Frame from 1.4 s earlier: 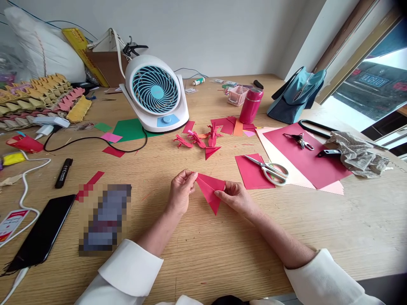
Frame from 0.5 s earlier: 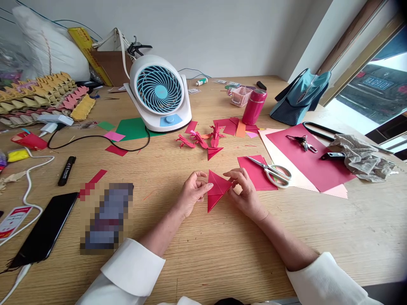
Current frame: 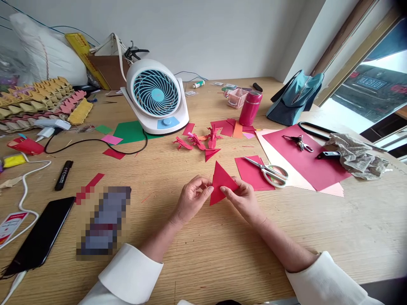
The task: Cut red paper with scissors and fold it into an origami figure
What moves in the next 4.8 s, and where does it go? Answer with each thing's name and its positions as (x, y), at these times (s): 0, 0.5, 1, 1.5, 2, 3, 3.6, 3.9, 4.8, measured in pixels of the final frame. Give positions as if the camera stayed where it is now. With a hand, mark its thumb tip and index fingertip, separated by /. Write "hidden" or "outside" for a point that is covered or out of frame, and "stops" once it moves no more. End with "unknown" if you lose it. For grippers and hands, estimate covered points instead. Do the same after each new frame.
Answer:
folded red origami paper: (221, 182) (218, 188) (219, 190) (220, 196) (219, 198) (216, 193) (218, 191) (218, 189) (223, 184)
left hand: (213, 186)/(213, 190) (211, 189)/(210, 196) (211, 190)/(212, 196) (212, 192)/(213, 200) (212, 192)/(210, 201) (210, 187)/(208, 197) (211, 188)/(210, 198) (214, 189)/(210, 198) (217, 194)/(211, 198)
right hand: (221, 187)/(221, 190) (217, 189)/(219, 192) (218, 188)/(219, 192) (223, 184)/(226, 188) (222, 185)/(226, 190) (219, 189)/(227, 195) (215, 196)/(218, 196) (217, 191)/(220, 195) (223, 184)/(225, 189)

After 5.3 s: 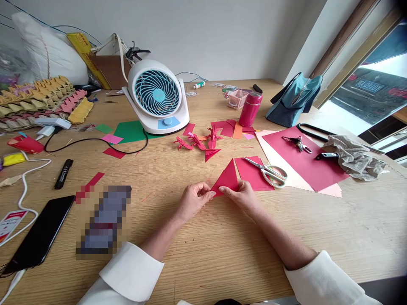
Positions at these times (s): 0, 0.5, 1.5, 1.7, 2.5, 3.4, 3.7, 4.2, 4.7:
folded red origami paper: (227, 179) (227, 180) (217, 189) (216, 189) (214, 196) (215, 197) stops
left hand: (216, 193)/(210, 197) (217, 193)/(210, 199) (213, 191)/(212, 194) (212, 191)/(211, 194) (215, 187)/(212, 190) (216, 187)/(212, 187) (217, 188)/(214, 187) (218, 189)/(217, 191) (220, 190)/(219, 190)
right hand: (221, 187)/(222, 188) (234, 175)/(238, 183) (217, 189)/(224, 192) (217, 190)/(222, 193) (219, 190)/(218, 191) (224, 190)/(220, 195) (224, 189)/(220, 196) (219, 192)/(219, 189) (221, 193)/(220, 190)

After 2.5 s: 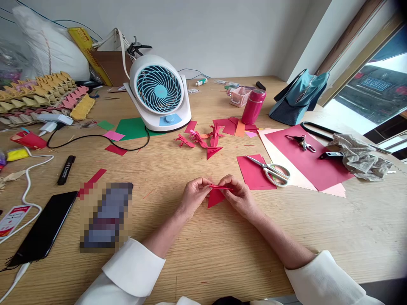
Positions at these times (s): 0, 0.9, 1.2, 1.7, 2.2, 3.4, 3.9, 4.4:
folded red origami paper: (216, 194) (217, 194) (216, 193) (218, 192) (218, 193) (218, 186) (219, 189) (219, 191)
left hand: (216, 185)/(213, 188) (218, 185)/(214, 185) (219, 186)/(216, 185) (220, 186)/(219, 189) (222, 188)/(220, 188) (219, 186)/(221, 190) (223, 193)/(223, 194) (221, 188)/(222, 194)
right hand: (221, 188)/(220, 189) (225, 188)/(222, 193) (226, 187)/(222, 194) (220, 190)/(221, 187) (222, 191)/(222, 187) (223, 186)/(220, 176) (222, 183)/(219, 188) (224, 184)/(219, 187)

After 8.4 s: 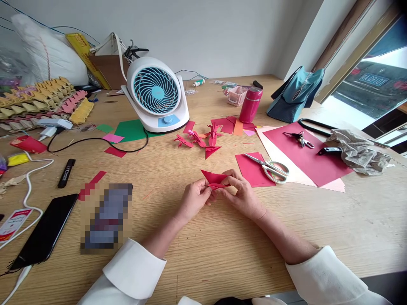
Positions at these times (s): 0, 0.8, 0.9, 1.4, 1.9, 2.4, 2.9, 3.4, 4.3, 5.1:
folded red origami paper: (214, 180) (216, 183) (216, 183) (217, 184) (217, 184) (217, 184) (221, 179) (226, 180) (220, 176) (222, 177)
left hand: (216, 189)/(217, 189) (208, 180)/(214, 177) (207, 180)/(215, 176) (209, 180)/(214, 176) (209, 180)/(215, 175) (209, 180)/(216, 176) (209, 178)/(217, 175) (214, 184)/(218, 182) (219, 190)/(217, 192) (220, 190)/(219, 192)
right hand: (219, 189)/(220, 190) (216, 187)/(221, 192) (216, 187)/(221, 192) (217, 189)/(226, 195) (218, 189)/(227, 195) (218, 189)/(225, 194) (216, 188)/(216, 183) (217, 186)/(218, 187) (222, 181)/(224, 186) (224, 181)/(222, 185)

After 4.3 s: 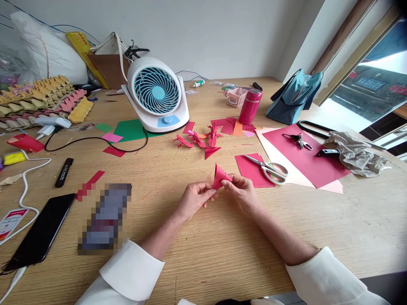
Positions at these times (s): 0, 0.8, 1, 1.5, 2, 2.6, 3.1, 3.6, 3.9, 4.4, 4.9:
folded red origami paper: (220, 177) (222, 178) (223, 179) (222, 180) (220, 176) (219, 176) (219, 176) (219, 176) (221, 177) (220, 176) (211, 187)
right hand: (222, 182)/(224, 187) (223, 181)/(221, 185) (223, 182)/(221, 185) (229, 178)/(225, 188) (217, 186)/(220, 196) (224, 179)/(226, 183) (226, 180)/(223, 187) (227, 178)/(224, 184) (230, 176)/(229, 187) (222, 182)/(224, 192) (215, 189)/(217, 200)

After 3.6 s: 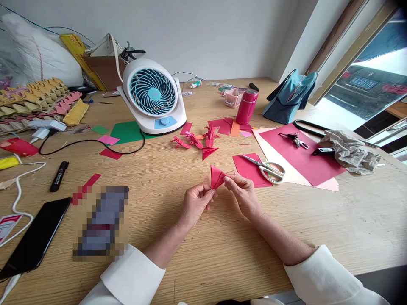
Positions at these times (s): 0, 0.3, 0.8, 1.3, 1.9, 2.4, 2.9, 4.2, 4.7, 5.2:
folded red origami paper: (217, 177) (218, 177) (218, 177) (209, 188) (202, 184) (203, 183) (203, 182) (203, 184) (209, 190) (209, 189)
left hand: (217, 190)/(214, 196) (218, 191)/(215, 196) (219, 191)/(216, 194) (216, 189)/(215, 187) (207, 181)/(203, 181) (210, 183)/(206, 183) (212, 185)/(208, 187) (212, 185)/(208, 188) (217, 189)/(214, 190) (211, 184)/(211, 185)
right hand: (225, 178)/(222, 185) (227, 177)/(227, 187) (220, 182)/(222, 193) (212, 190)/(215, 201) (211, 190)/(216, 201) (209, 194)/(214, 200) (210, 193)/(215, 200) (210, 194)/(214, 197) (216, 186)/(219, 191) (215, 186)/(219, 191)

